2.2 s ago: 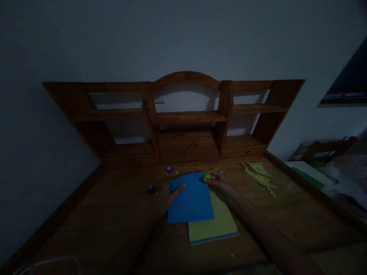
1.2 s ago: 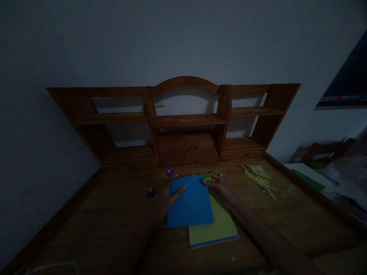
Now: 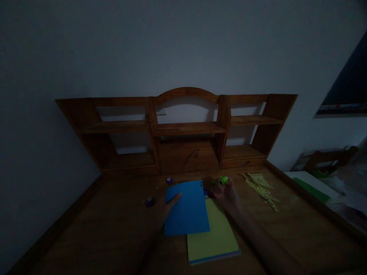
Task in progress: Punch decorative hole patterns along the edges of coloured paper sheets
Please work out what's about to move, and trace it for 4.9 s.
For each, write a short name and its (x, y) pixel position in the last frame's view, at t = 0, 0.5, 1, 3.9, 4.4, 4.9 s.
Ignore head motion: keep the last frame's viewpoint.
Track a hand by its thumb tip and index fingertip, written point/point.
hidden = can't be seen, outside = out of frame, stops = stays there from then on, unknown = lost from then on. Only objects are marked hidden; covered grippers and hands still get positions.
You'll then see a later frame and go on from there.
blue paper sheet: hidden (187, 209) (188, 209) hidden (159, 185) (181, 192)
green craft punch: (224, 180) (226, 180) (236, 178) (224, 191) hidden hidden
purple craft punch: (150, 201) (150, 201) (150, 201) (192, 188) (201, 183) (212, 184)
right hand: (225, 176)/(222, 182) (228, 174)/(223, 181) (240, 170)/(235, 181) (193, 193)/(193, 187) (199, 184)/(199, 179) (210, 186)/(208, 178)

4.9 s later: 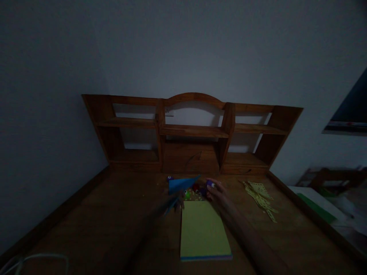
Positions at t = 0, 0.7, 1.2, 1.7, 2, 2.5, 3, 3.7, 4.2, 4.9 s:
blue paper sheet: (181, 189) (187, 205) (185, 200) (185, 201) (184, 200) (184, 202) (183, 206) (184, 208) stops
purple craft punch: (210, 186) (211, 187) (208, 190) (206, 192) (207, 192) (206, 192) (203, 198) stops
left hand: (182, 192)/(182, 193) (183, 199)/(181, 191) (180, 193)/(177, 186) (181, 194)/(177, 187) (181, 194)/(177, 188) (182, 195)/(177, 189) (182, 194)/(177, 192) (182, 196)/(179, 194) (183, 197)/(179, 196) (184, 197)/(180, 193)
right hand: (209, 187)/(208, 180) (209, 191)/(211, 182) (207, 192)/(207, 185) (205, 194)/(205, 188) (207, 194)/(207, 186) (207, 193)/(206, 186) (204, 202)/(204, 192) (203, 199)/(204, 193) stops

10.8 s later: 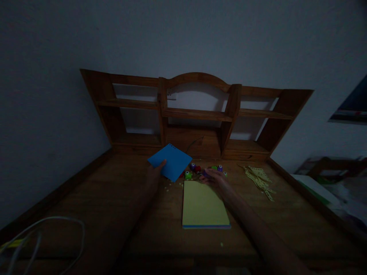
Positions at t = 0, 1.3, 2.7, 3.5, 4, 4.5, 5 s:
blue paper sheet: (170, 162) (180, 161) stops
purple craft punch: (206, 175) (217, 173) hidden (201, 192) stops
purple craft punch: hidden (205, 174) (205, 174) (205, 174) (203, 174) (205, 171) (214, 166)
left hand: (166, 160)/(162, 160) (173, 163)/(170, 158) stops
right hand: (207, 170)/(204, 173) (216, 167)/(213, 174) unknown

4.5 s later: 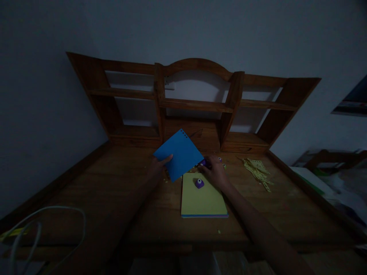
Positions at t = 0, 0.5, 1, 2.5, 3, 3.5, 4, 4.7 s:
blue paper sheet: (179, 154) (179, 155) (178, 155) (185, 168) (185, 168) (184, 168) (185, 170) (185, 171)
purple craft punch: (204, 163) (213, 158) (212, 158) (208, 160) (207, 161) (207, 162) (206, 165) (205, 165)
left hand: (173, 156)/(169, 151) (173, 156)/(169, 151) (172, 156)/(169, 151) (180, 163)/(177, 163) stops
right hand: (202, 166)/(203, 160) (216, 155)/(212, 153) (209, 160)/(210, 154) (211, 157)/(207, 162) (210, 158)/(206, 162) (206, 164)/(205, 165) (204, 167)/(204, 169) (203, 167)/(205, 171)

